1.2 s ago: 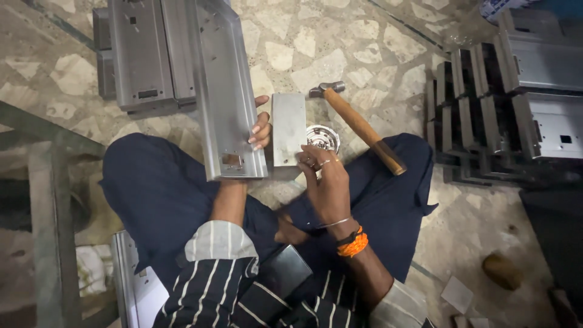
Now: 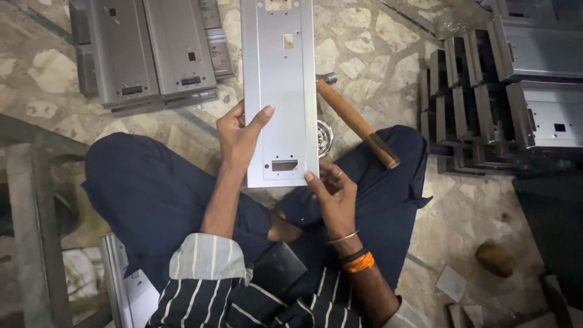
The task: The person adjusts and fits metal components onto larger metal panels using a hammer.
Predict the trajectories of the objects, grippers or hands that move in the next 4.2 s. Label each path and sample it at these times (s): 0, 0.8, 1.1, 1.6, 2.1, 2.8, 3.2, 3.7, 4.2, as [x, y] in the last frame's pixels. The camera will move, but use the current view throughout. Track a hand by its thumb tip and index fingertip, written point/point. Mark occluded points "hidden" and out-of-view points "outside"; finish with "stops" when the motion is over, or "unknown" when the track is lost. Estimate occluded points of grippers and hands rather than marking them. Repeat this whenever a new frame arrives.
silver metal panel with cutouts: [280, 87] [279, 90] [279, 91] [269, 92] stops
wooden-handled hammer: [351, 115] [351, 115] [351, 115] [341, 114] [354, 90] [316, 177] [313, 168] [326, 168] [350, 144]
right hand: [308, 175]/[314, 164] [308, 177]/[310, 168] [308, 176]/[309, 167] [338, 121]/[347, 109] [353, 125]/[358, 111] [324, 204]/[340, 196] [313, 204]/[330, 195] [322, 196]/[339, 190] [344, 178]/[362, 169]

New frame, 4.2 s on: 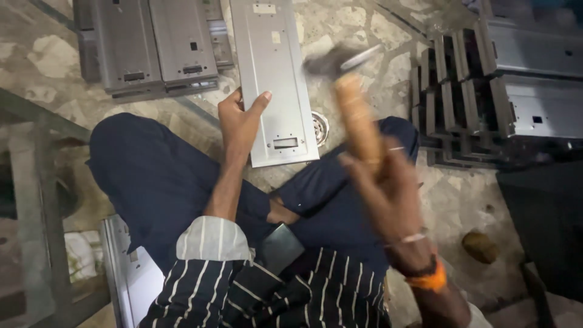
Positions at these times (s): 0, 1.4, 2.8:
wooden-handled hammer: [359, 120] [314, 158] [358, 99]
right hand: [349, 158]/[365, 150] [333, 181]/[346, 168] [349, 109]/[349, 87]

